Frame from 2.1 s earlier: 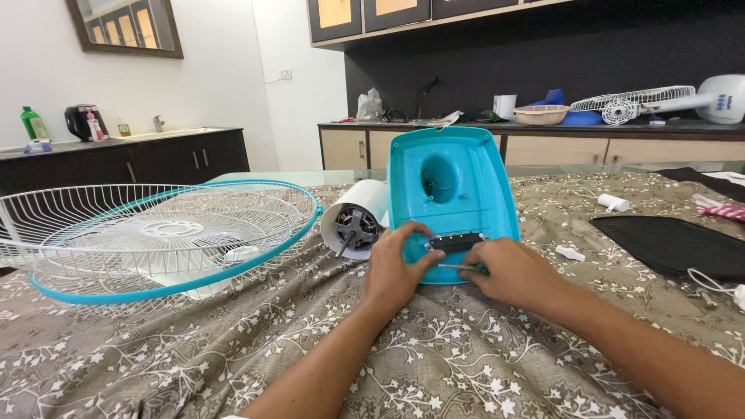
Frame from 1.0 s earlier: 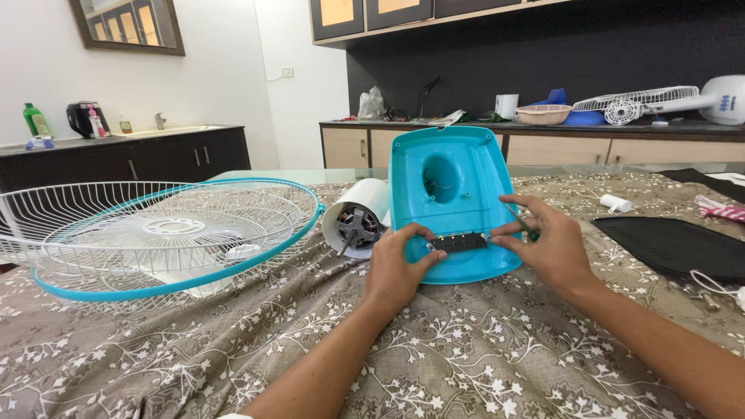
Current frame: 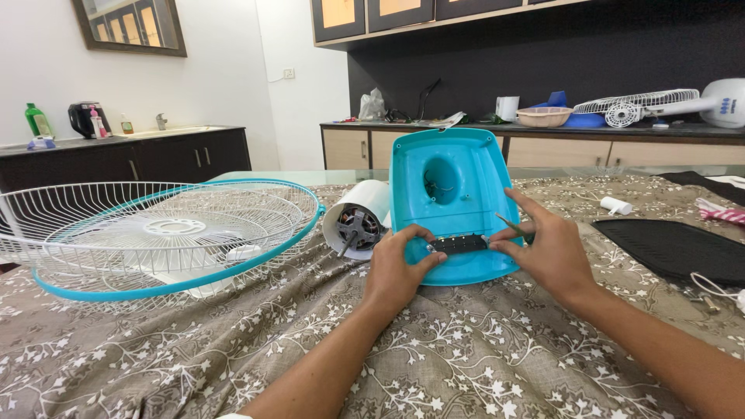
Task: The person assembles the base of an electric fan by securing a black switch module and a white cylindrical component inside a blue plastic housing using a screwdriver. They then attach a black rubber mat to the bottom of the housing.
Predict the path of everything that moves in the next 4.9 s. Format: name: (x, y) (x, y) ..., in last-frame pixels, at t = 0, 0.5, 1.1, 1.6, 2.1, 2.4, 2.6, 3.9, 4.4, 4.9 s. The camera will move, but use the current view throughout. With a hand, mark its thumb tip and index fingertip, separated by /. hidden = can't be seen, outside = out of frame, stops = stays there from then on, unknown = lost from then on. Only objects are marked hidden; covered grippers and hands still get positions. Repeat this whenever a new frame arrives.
green-handled screwdriver: (520, 232) (519, 229) (513, 240) (515, 241) (526, 241) (483, 277) (478, 281) (526, 227) stops
right hand: (495, 247)/(507, 188) (490, 237)/(495, 229) (487, 240)/(491, 231) (489, 242)/(497, 239) (493, 252)/(500, 246) (478, 286)/(458, 274) (475, 290)/(455, 278) (497, 243)/(496, 235) (493, 241)/(494, 235) (493, 240)/(504, 228)

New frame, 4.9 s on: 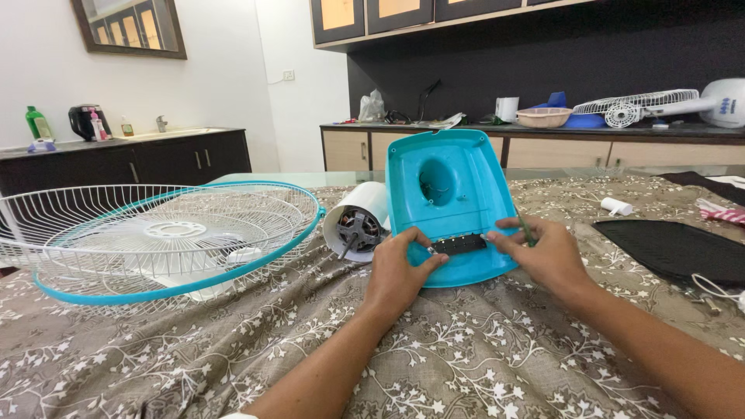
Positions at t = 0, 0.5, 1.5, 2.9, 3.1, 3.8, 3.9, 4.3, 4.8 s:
green-handled screwdriver: (527, 230) (535, 249) (521, 241) stops
right hand: (492, 241)/(503, 229) (529, 262)/(524, 243) (534, 245)/(520, 239) (509, 251)/(518, 239) (502, 245)/(525, 242) (497, 237)/(526, 244) (500, 237)/(526, 240) (501, 252)/(513, 237) (517, 250)/(512, 232)

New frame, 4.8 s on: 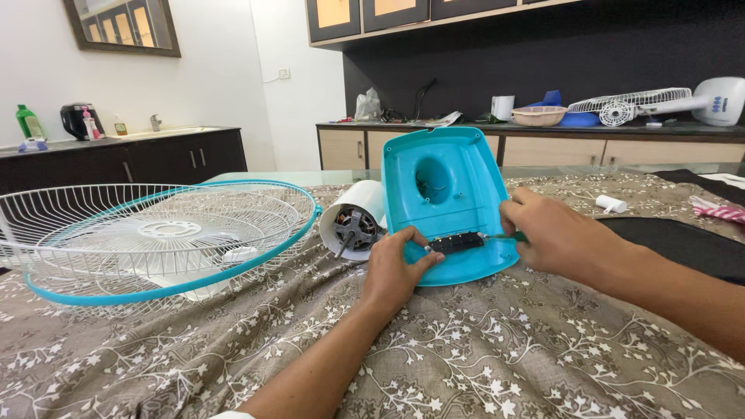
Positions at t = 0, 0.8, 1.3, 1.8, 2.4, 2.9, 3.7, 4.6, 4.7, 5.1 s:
green-handled screwdriver: (517, 236) (520, 229) (516, 233) (516, 234) (514, 234) (515, 231) (512, 238) (514, 240) (514, 240) (466, 248)
left hand: (442, 259)/(420, 248) (442, 257)/(420, 245) (442, 258)/(420, 248) (441, 258)/(419, 245) (443, 258)/(421, 248) (441, 257)/(423, 238) (417, 215)/(415, 236) (414, 224)/(412, 241) stops
right hand: (515, 249)/(510, 231) (514, 246)/(518, 228) (511, 249)/(507, 219) (504, 238)/(543, 245) (497, 238)/(518, 237) (508, 242)/(515, 231) (534, 243)/(520, 234) (508, 245)/(528, 256) (511, 245)/(530, 256) (470, 259)/(479, 252)

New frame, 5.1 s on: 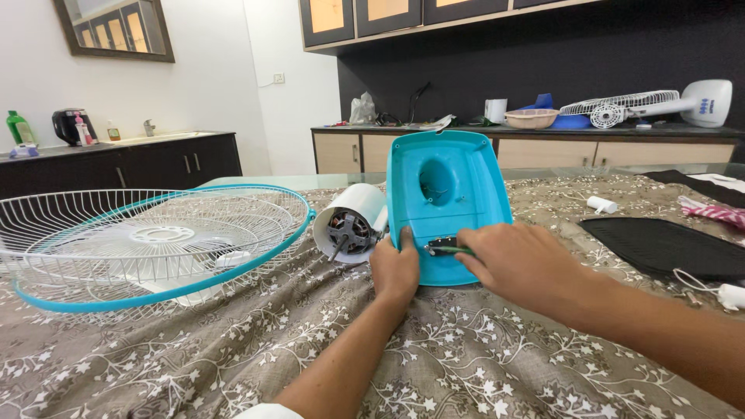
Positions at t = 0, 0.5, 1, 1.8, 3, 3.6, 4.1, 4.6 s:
green-handled screwdriver: (459, 249) (447, 251) (444, 250) (436, 245) (599, 274) (603, 284) (607, 295) (607, 295)
left hand: (407, 225)/(409, 240) (406, 227)/(408, 241) (405, 227)/(408, 241) (405, 229)/(407, 243) (408, 230)/(412, 243) (409, 230)/(393, 223) (403, 231)/(377, 214) (406, 230)/(380, 210)
right hand: (462, 260)/(471, 253) (452, 260)/(464, 254) (454, 259)/(459, 249) (468, 251)/(465, 246) (577, 280)/(592, 272) (520, 232)/(516, 224) (634, 235)/(638, 218) (665, 274)/(666, 264)

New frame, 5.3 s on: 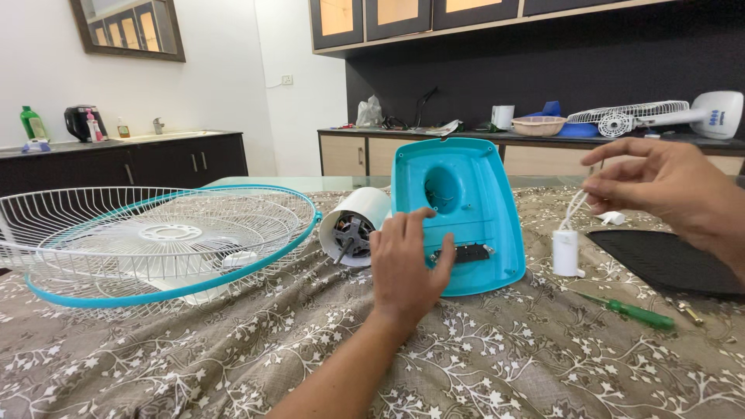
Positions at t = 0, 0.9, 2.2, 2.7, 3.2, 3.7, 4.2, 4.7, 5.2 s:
blue plastic fan base housing: (456, 218) (456, 218) (456, 218) (456, 218) (456, 218) (456, 218) (460, 218) (478, 234) (481, 235)
white cylindrical capacitor with wires: (566, 253) (470, 270) (460, 261) (422, 225) (421, 233) (413, 230) (412, 231) (420, 239) (432, 238)
left hand: (451, 238)/(430, 214) (484, 275)/(477, 240) (467, 259)/(460, 228) (430, 229)/(427, 185) (433, 227)/(415, 191) (426, 222)/(404, 195) (422, 221)/(400, 191) (433, 228)/(412, 199) (445, 229)/(439, 213)
right hand: (593, 186)/(588, 168) (634, 250)/(650, 247) (690, 299)/(690, 292) (473, 224)/(463, 217) (457, 246)/(452, 234) (477, 229)/(473, 217) (530, 209)/(526, 200) (555, 200)/(548, 193) (546, 197)/(550, 187)

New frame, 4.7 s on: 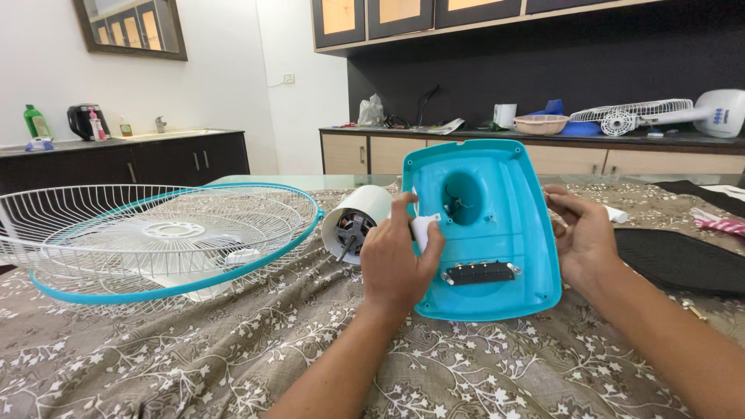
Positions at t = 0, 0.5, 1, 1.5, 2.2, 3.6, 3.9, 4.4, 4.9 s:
white cylindrical capacitor with wires: (423, 232) (435, 230) (437, 230) (434, 232) (430, 233) (440, 233) stops
left hand: (435, 223)/(414, 194) (447, 225)/(441, 208) (458, 234)/(445, 210) (451, 231)/(443, 215) (443, 226)/(433, 213) (451, 227)/(444, 213) stops
right hand: (557, 196)/(550, 190) (549, 193)/(552, 183) (548, 188)/(549, 180) (545, 190)/(546, 184) (544, 188)/(553, 173) (464, 221)/(463, 199) (462, 222)/(469, 188) (469, 219)/(477, 183) (472, 218)/(479, 180)

